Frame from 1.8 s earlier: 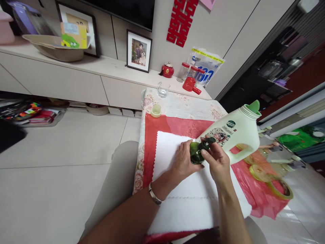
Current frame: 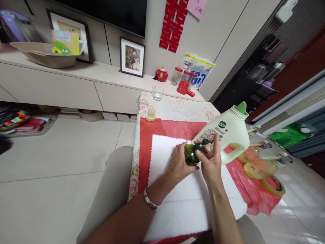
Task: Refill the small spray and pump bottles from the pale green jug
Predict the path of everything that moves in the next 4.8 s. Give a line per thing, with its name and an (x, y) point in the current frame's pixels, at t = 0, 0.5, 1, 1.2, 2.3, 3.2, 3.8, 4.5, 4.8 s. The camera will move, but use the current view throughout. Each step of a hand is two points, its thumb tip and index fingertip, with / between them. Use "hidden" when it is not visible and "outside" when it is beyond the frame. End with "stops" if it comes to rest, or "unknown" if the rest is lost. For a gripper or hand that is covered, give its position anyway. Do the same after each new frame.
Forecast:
dark green pump bottle: (191, 155) (191, 155) (190, 154) (193, 157) (256, 182) (250, 178) (260, 182) stops
black pump head with tube: (203, 144) (203, 144) (204, 144) (208, 147) (288, 178) (276, 174) (283, 176) stops
left hand: (196, 168)/(189, 143) (196, 167)/(188, 143) (196, 164)/(187, 142) (197, 167)/(190, 144) (198, 180)/(197, 153) (196, 178)/(198, 157) (193, 177)/(200, 169) (199, 169)/(201, 170) (195, 164)/(197, 165)
right hand: (197, 150)/(216, 135) (198, 151)/(215, 135) (195, 150)/(200, 136) (202, 153)/(204, 136) (275, 177)/(295, 174) (268, 173)/(273, 173) (242, 189)/(244, 183) (209, 169)/(201, 170) (206, 169)/(199, 173)

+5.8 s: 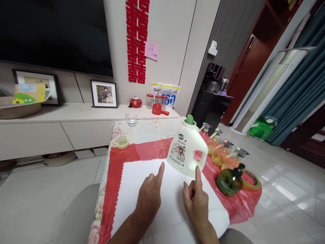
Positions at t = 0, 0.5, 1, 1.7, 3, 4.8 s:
pale green jug: (187, 148) (187, 148) (187, 148) (187, 148) (188, 148) (167, 158)
right hand: (188, 184)/(198, 168) (186, 185)/(192, 168) (185, 184)/(191, 169) (185, 183)/(191, 168) (200, 147)/(200, 149) unknown

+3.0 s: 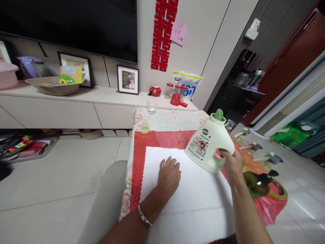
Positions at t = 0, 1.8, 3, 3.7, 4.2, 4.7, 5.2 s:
dark green pump bottle: (256, 184) hidden (209, 194) (207, 195) (206, 200) (167, 192) (181, 193)
black pump head with tube: (270, 176) hidden (225, 180) (225, 178) (266, 166) (221, 187) (206, 186)
pale green jug: (209, 144) (191, 151) stops
left hand: (176, 170)/(180, 166) (179, 164)/(165, 146) (214, 225)/(202, 170) (215, 227)/(204, 174) (210, 235)/(202, 176) (170, 214)/(168, 170) (188, 221)/(178, 169)

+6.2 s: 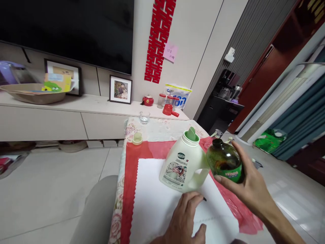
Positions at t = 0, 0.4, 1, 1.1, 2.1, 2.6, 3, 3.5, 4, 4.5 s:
dark green pump bottle: (224, 161) (218, 150) (215, 143) (215, 142) (216, 139) (216, 138) (216, 137) (216, 135) (212, 131) (209, 128)
left hand: (194, 231)/(203, 198) (193, 233)/(204, 201) (194, 236)/(204, 202) (195, 235)/(204, 202) (196, 238)/(204, 204) (196, 237)/(205, 203) (194, 234)/(204, 204) (196, 235)/(204, 204) (193, 233)/(203, 203) (193, 232)/(203, 203)
right hand: (216, 172)/(232, 142) (212, 159)/(221, 130) (217, 154)/(214, 126) (218, 153)/(213, 126) (219, 147)/(209, 126) (219, 146)/(207, 125) unknown

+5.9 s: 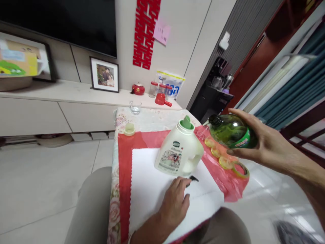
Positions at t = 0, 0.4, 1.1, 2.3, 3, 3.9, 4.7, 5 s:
dark green pump bottle: (233, 131) (224, 195) (198, 223) (186, 204) (180, 199) (145, 135) (149, 135) (150, 136)
black pump head with tube: (192, 179) (191, 184) (166, 160) (181, 173) (177, 170) (145, 120) (151, 122) (154, 123)
yellow spray bottle: (228, 161) (228, 161) (228, 161) (228, 161) (228, 161) (228, 161) (229, 161) (224, 172)
left hand: (183, 197)/(192, 185) (179, 188)/(184, 187) (180, 170)/(174, 166) (183, 176)/(184, 171) (183, 179)/(171, 160) (150, 138)/(141, 124) unknown
right hand: (226, 144)/(228, 111) (222, 210)/(228, 173) (196, 243)/(200, 193) (180, 220)/(191, 178) (175, 215)/(187, 174) unknown

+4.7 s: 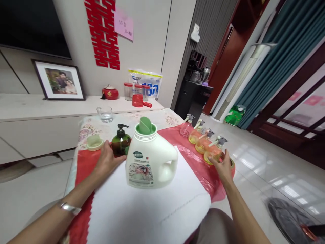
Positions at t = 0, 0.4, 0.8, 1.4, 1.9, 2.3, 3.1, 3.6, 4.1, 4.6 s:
yellow spray bottle: (213, 155) (209, 170) (195, 219) outside outside outside (189, 158) (160, 136) (156, 131) (153, 129)
grey and green spray head: (220, 141) (221, 150) (221, 182) (173, 220) hidden (47, 198) (77, 221) (74, 218) stops

